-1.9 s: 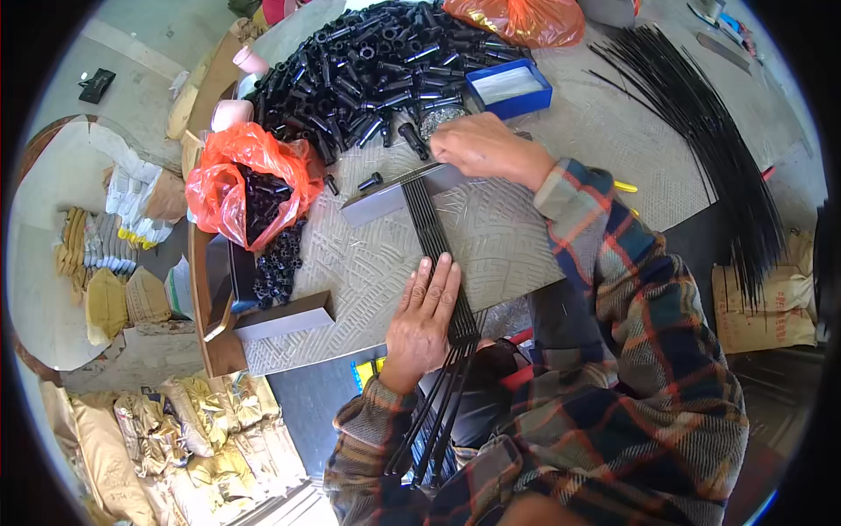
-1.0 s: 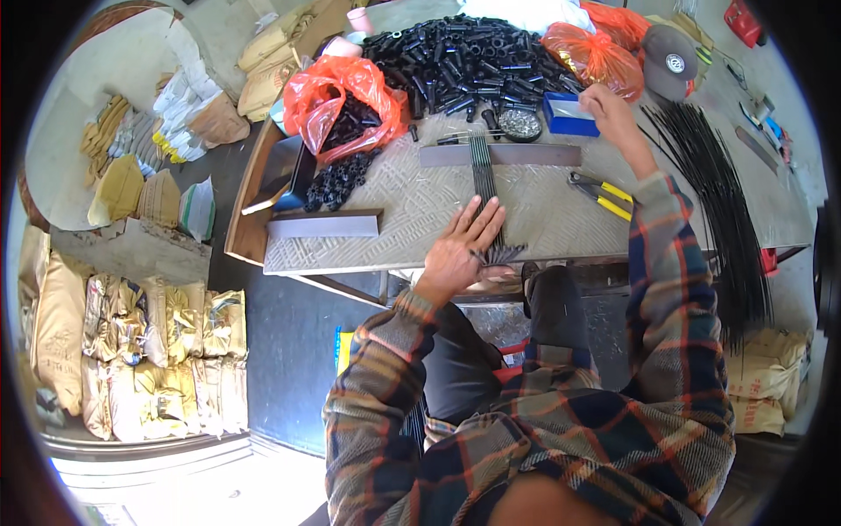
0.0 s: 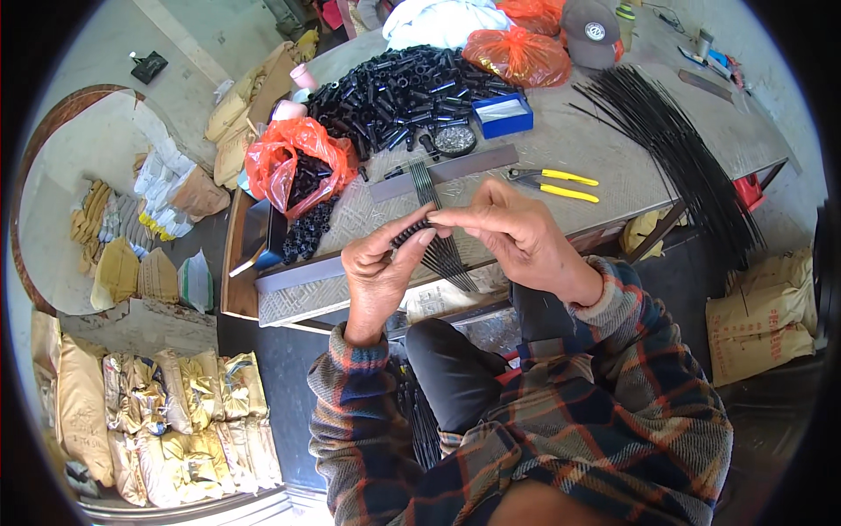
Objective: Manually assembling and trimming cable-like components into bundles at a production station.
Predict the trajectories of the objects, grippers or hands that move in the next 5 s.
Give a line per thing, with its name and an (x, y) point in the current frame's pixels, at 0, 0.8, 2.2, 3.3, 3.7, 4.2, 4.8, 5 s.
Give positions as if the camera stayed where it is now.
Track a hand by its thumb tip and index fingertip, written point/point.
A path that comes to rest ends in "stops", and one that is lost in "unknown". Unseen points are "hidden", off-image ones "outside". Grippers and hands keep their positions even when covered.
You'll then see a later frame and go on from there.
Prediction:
bundle of black umbrella ribs: (434, 237) (429, 243) (426, 255) (524, 301) (444, 273) (472, 300) (482, 333) (507, 335)
left hand: (430, 237)/(429, 206) (442, 244)/(441, 216) (444, 294)/(442, 227) (490, 294)/(492, 257) (427, 286)/(395, 263) (496, 345)/(491, 335) (474, 328)/(498, 322) (468, 333)/(513, 324)
right hand: (476, 232)/(442, 215) (491, 223)/(446, 224) (459, 237)/(437, 224) (682, 372)/(674, 371) (600, 338)/(592, 312) (494, 372)/(493, 366) (504, 374)/(496, 364) (497, 285)/(468, 274)

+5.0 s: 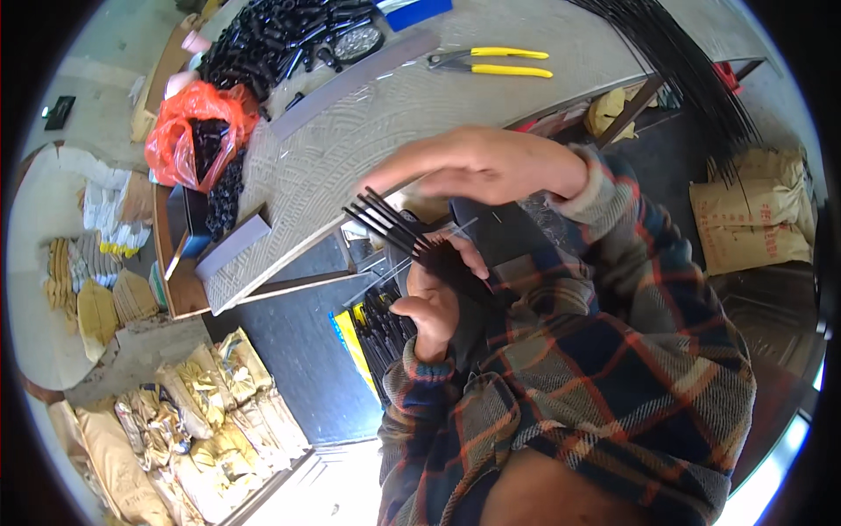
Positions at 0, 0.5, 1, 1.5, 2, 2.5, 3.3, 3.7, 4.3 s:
bundle of black umbrella ribs: (453, 270) (465, 282) (446, 279) (434, 292) (415, 292) (411, 296) stops
thin silver wire: (453, 231) (440, 219) (419, 214) (382, 234) (376, 231) (363, 243) (373, 233) stops
left hand: (396, 283)/(460, 250) (429, 227)/(433, 213) (415, 239)/(421, 218) (400, 247)/(409, 235) (393, 242)/(403, 234) (386, 247)/(395, 235) (387, 246)/(398, 239) unknown
right hand: (421, 210)/(375, 205) (355, 271)/(348, 262) (360, 259)/(349, 265) (293, 74)/(290, 74) (223, 151)/(221, 146) (212, 200)/(212, 199) (243, 216)/(237, 205) (258, 156)/(248, 149) (240, 196)/(232, 194)

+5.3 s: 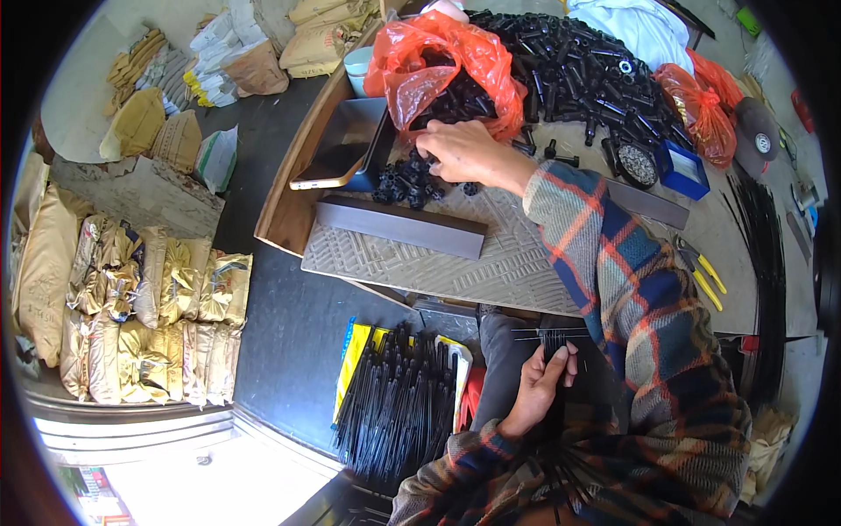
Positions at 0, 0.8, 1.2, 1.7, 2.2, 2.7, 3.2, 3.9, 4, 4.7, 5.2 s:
bundle of black umbrella ribs: (555, 408) (567, 416) (583, 429) (599, 450) (610, 454) (607, 454) (601, 454) (596, 452) (594, 451) (598, 454) (599, 457)
thin silver wire: (552, 330) (555, 333) (585, 349) (610, 369) (622, 390) (618, 391) (612, 383) (597, 375) (596, 372) (601, 377) (594, 388)
small black plastic notch cap: hidden hidden (604, 237) (626, 343) (616, 374) (610, 377) (606, 385) (580, 370) (580, 368) (574, 379) (568, 385)
black plastic runner tube: hidden (617, 217) (622, 243) (658, 323) (641, 342) (632, 344) (627, 347) (638, 379) (636, 377) (626, 396) (617, 410)
left hand: (564, 351)/(574, 352) (567, 353)/(575, 355) (569, 362)/(584, 363) (600, 389)/(599, 381) (611, 414)/(603, 384) (609, 413)/(600, 383) (606, 403)/(596, 379) (588, 396)/(581, 378) (588, 394)/(581, 377) (581, 407)/(571, 388) (571, 406)/(565, 393)
right hand: (440, 165)/(435, 156) (606, 218)/(607, 210) (608, 248)/(599, 230) (632, 340)/(619, 324) (615, 372)/(609, 358) (605, 369)/(612, 357) (600, 379)/(610, 361) (626, 364)/(608, 356) (617, 369)/(600, 362) (603, 400)/(599, 379) (588, 418)/(587, 409)

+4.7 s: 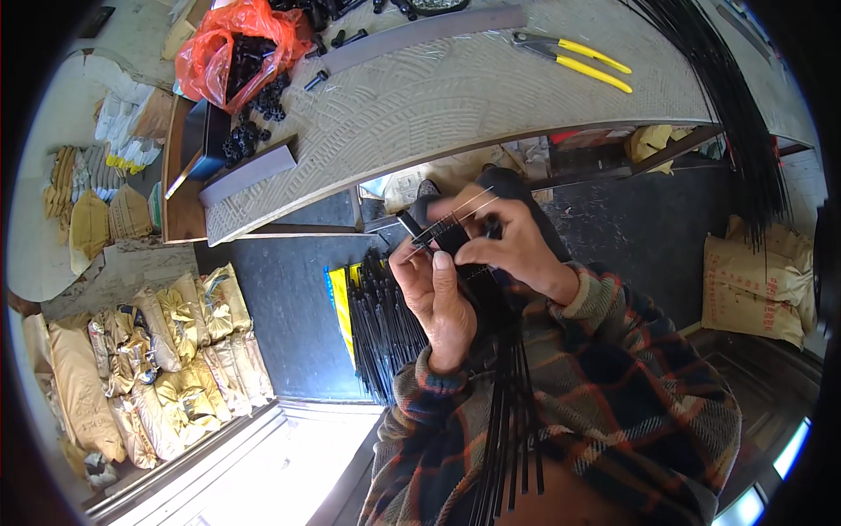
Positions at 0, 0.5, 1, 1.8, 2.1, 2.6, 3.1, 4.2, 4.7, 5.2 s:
bundle of black umbrella ribs: (491, 309) (499, 313) (501, 307) (506, 309) (497, 315) (491, 318) (490, 316) (482, 312) (480, 308) (476, 316)
thin silver wire: (453, 214) (447, 230) (447, 225) (451, 225) (485, 222) (485, 225) (453, 237) (423, 242) (425, 251) (416, 256)
small black plastic notch cap: (413, 227) (405, 236) (405, 233) (428, 223) (463, 217) hidden hidden hidden hidden hidden
black plastic runner tube: (491, 226) (494, 247) (487, 242) (497, 237) (520, 132) (443, 193) (427, 204) (370, 233) (364, 238) (358, 250)
left hand: (441, 256)/(417, 239) (421, 258)/(407, 246) (415, 255)/(420, 237) (429, 250)/(442, 230) (465, 244)/(459, 209) (464, 247)/(457, 221) (459, 247)/(439, 215) (395, 275)/(404, 233) (385, 285)/(398, 243) (391, 293)/(394, 241)
right hand: (452, 239)/(439, 217) (445, 266)/(446, 257) (445, 266)/(440, 248) (459, 257)/(451, 247) (607, 74)/(516, 72) (432, 213)/(400, 172) (407, 221)/(403, 184) (428, 267)/(428, 263) (421, 279)/(434, 267) (418, 281)/(411, 279)

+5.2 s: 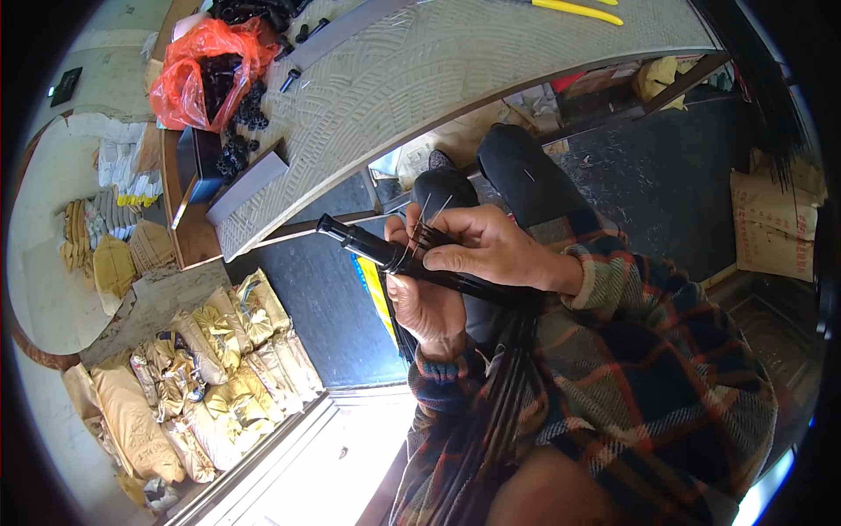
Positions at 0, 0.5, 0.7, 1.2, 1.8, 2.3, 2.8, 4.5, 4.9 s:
bundle of black umbrella ribs: (493, 292) (491, 299) (492, 301) (422, 291) (362, 285) (374, 296) (370, 292) (370, 316) (379, 321)
thin silver wire: (420, 237) (421, 248) (428, 249) (437, 228) (383, 248) (384, 259) (386, 259) (399, 275) (419, 278)
black plastic runner tube: (359, 242) (364, 265) (371, 261) (375, 244) (326, 256) (340, 266) (336, 273) (352, 309) (379, 305)
left hand: (398, 281)/(396, 225) (403, 302)/(402, 243) (403, 302)/(405, 239) (378, 287)/(388, 202) (357, 274)/(346, 251) (366, 286)/(355, 256) (362, 290)/(356, 255) (364, 328)/(388, 278) (427, 285)/(408, 273)
right hand: (425, 264)/(419, 262) (423, 273)/(417, 267) (433, 282)/(419, 274) (428, 285)/(418, 271) (392, 266)/(390, 245) (391, 269)/(393, 260) (399, 280)/(397, 265) (406, 293)/(400, 256) (423, 295)/(413, 252)

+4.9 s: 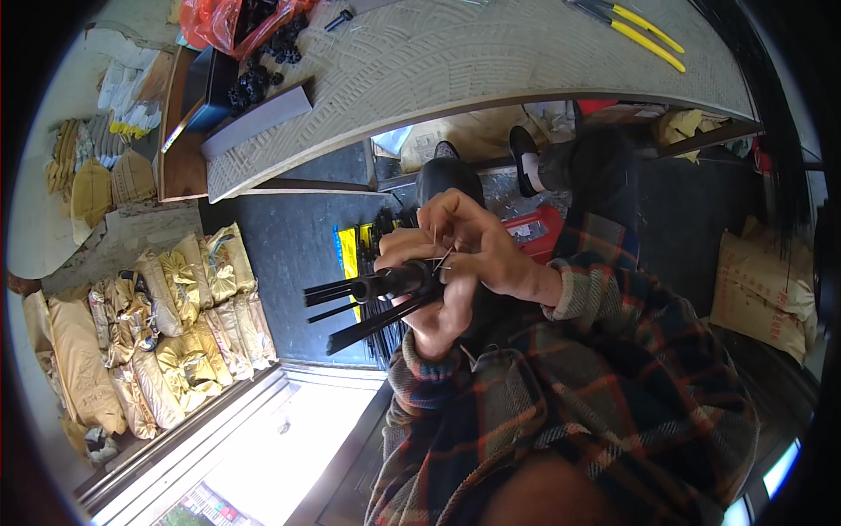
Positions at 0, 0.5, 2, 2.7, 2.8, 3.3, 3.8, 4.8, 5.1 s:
bundle of black umbrella ribs: (388, 300) (427, 304) (458, 276) (455, 262) (447, 262) (460, 283) (453, 343) (465, 328) (466, 310)
thin silver wire: (440, 260) (483, 271) (507, 255) (491, 250) (486, 246) (494, 259) (499, 302) (509, 287) (500, 271)
black plastic runner tube: (392, 281) (447, 296) (475, 271) (465, 254) (456, 255) (471, 274) (466, 329) (478, 310) (476, 290)
yellow-handled pliers: (632, 28) (632, 28) (602, 186) (570, 188) (563, 188) (558, 217) (573, 284) (563, 263) (550, 247)
left hand: (454, 269)/(429, 252) (496, 261)/(477, 250) (511, 253)/(494, 251) (492, 253)/(481, 246) (488, 252)/(474, 247) (492, 262)/(481, 256) (530, 342)/(510, 272) (540, 334)/(511, 257) (537, 307)/(497, 246)
right hand: (441, 279)/(434, 231) (507, 276)/(509, 258) (589, 166)/(559, 165) (552, 170)/(539, 168) (544, 174)/(543, 180) (587, 223)/(575, 216) (606, 330)/(571, 281) (603, 259)/(582, 240) (583, 249)/(567, 233)

